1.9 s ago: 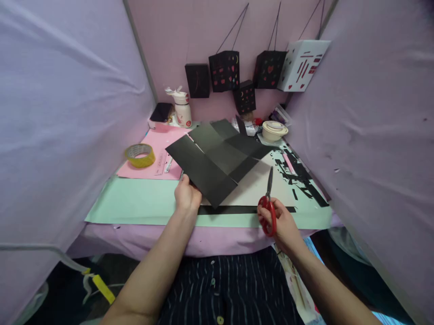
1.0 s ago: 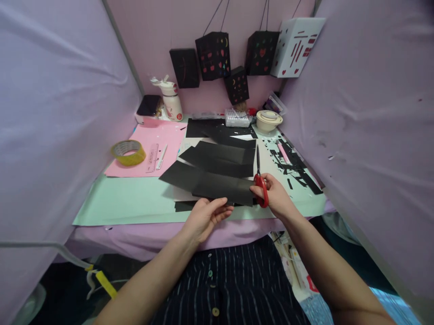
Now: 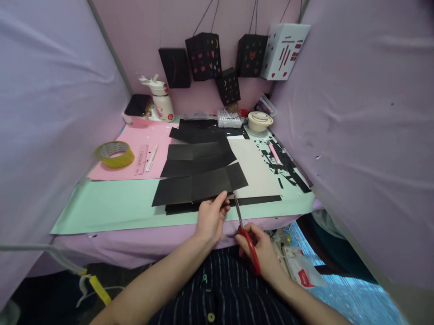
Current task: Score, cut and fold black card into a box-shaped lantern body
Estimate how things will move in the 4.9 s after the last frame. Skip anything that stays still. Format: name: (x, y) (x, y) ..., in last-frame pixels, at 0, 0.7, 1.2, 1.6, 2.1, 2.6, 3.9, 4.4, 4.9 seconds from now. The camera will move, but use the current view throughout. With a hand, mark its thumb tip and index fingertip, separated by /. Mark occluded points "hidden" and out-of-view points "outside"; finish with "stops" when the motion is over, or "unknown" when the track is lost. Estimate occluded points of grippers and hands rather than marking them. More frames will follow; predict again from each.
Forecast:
creased black card sheet: (202, 166) (203, 167) (203, 167) (202, 167) (199, 162) (193, 155) (194, 158) stops
red-handled scissors: (243, 231) (241, 231) (240, 230) (241, 230) (252, 234) (253, 213) (249, 205) (246, 206) (245, 207)
left hand: (228, 191)/(225, 196) (229, 193)/(227, 197) (229, 193)/(228, 197) (229, 193)/(228, 197) (222, 189)/(220, 193) (215, 183)/(217, 184) (212, 186)/(213, 186) (210, 187)/(212, 188) (209, 188)/(210, 189)
right hand: (234, 233)/(241, 238) (231, 234)/(239, 239) (231, 234)/(239, 239) (232, 234)/(242, 240) (246, 246)/(254, 240) (245, 224)/(256, 221) (244, 217)/(251, 213) stops

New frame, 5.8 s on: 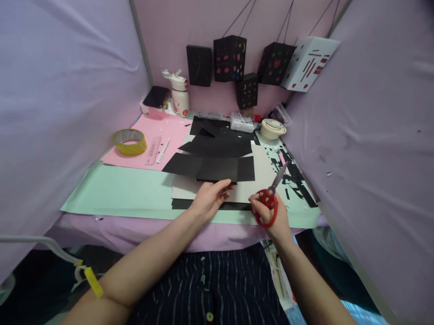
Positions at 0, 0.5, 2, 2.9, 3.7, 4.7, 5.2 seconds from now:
creased black card sheet: (217, 153) (220, 158) (222, 160) (222, 161) (231, 162) (246, 164) (244, 165)
red-handled scissors: (270, 193) (261, 188) (265, 189) (272, 188) (291, 181) (253, 227) (252, 227)
left hand: (232, 181)/(230, 182) (238, 187)/(237, 187) (244, 190)/(242, 192) (241, 190)/(239, 191) (211, 182)/(215, 188) (225, 185)/(229, 185) (226, 188)/(232, 186)
right hand: (251, 200)/(255, 199) (245, 189)/(253, 190) (249, 190)/(253, 195) (257, 191)/(263, 195) (276, 182)/(282, 188) (247, 234)/(249, 231) (244, 234)/(247, 232)

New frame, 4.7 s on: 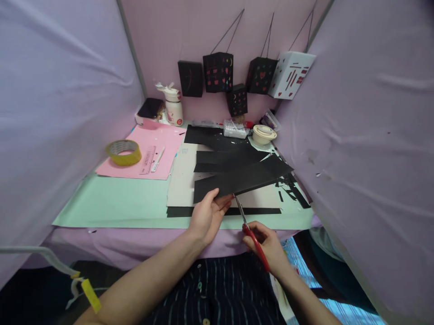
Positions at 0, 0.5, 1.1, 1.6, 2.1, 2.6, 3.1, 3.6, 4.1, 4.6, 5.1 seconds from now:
creased black card sheet: (237, 169) (235, 170) (234, 170) (234, 170) (233, 170) (229, 175) (227, 174) (228, 174) (227, 176) (226, 181) (226, 181)
red-handled scissors: (248, 230) (247, 230) (247, 231) (248, 232) (248, 236) (279, 201) (277, 194) (277, 195) (277, 193) (304, 200) (290, 194)
left hand: (219, 190)/(222, 191) (219, 193)/(226, 191) (220, 193)/(228, 192) (220, 193)/(229, 192) (219, 193)/(225, 194) (224, 200)/(220, 195) (226, 199)/(221, 195) (223, 203)/(222, 201) (232, 236)/(239, 234) (288, 216)/(293, 213) (246, 155)/(243, 161)
right hand: (242, 238)/(244, 235) (240, 238)/(242, 237) (239, 238)/(243, 238) (238, 239)/(244, 239) (238, 243)/(245, 243) (266, 203)/(268, 203) (262, 193)/(265, 198) (261, 193)/(266, 200) (261, 192)/(267, 199) (286, 198)/(295, 199) (280, 196)/(289, 196)

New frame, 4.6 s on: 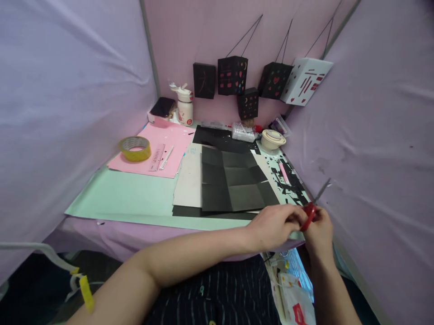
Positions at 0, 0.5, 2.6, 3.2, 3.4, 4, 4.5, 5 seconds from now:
creased black card sheet: (234, 181) (234, 181) (223, 168) (222, 171) (224, 173) (218, 173) (216, 167) (223, 167)
red-handled scissors: (311, 209) (297, 201) (284, 193) stops
left hand: (296, 224)/(302, 221) (255, 158)/(252, 164) (206, 143)/(202, 139) (202, 129)/(207, 139) (204, 140)/(207, 145) (183, 150)/(190, 148) (225, 212)/(228, 208) (240, 204)/(247, 199)
right hand: (294, 206)/(303, 207) (287, 203)/(296, 203) (236, 164)/(240, 156) (237, 163)/(241, 156) (238, 163)/(241, 157) (276, 152)/(271, 150) (238, 205)/(233, 191) (261, 207)/(252, 201)

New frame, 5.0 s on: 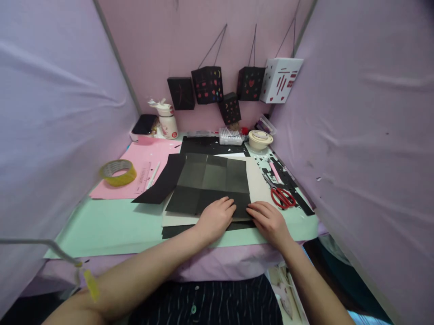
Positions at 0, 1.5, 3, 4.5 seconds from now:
left hand: (233, 215)/(240, 209) (235, 207)/(231, 210) (234, 202)/(228, 205) (234, 202)/(229, 203)
right hand: (255, 215)/(244, 210) (251, 209)/(248, 207) (251, 202)/(254, 207) (249, 204)/(258, 207)

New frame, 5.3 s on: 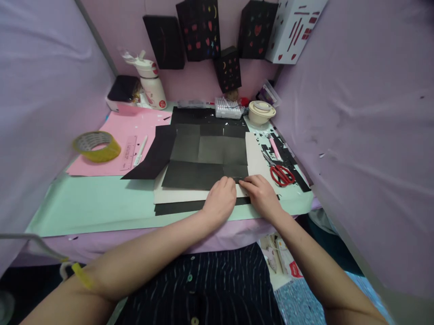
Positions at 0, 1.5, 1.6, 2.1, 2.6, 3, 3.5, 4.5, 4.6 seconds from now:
left hand: (232, 191)/(234, 189) (238, 201)/(236, 184) (238, 203)/(236, 184) (242, 204)/(236, 183) (244, 205)/(237, 189) (242, 206)/(235, 186) (242, 206)/(238, 190) (238, 177)/(234, 179) (238, 175)/(232, 178)
right hand: (248, 186)/(238, 183) (240, 195)/(239, 184) (242, 197)/(240, 185) (249, 197)/(241, 184) (245, 196)/(239, 184) (251, 195)/(241, 187) (247, 195)/(241, 184) (243, 177)/(240, 180) (243, 177)/(242, 178)

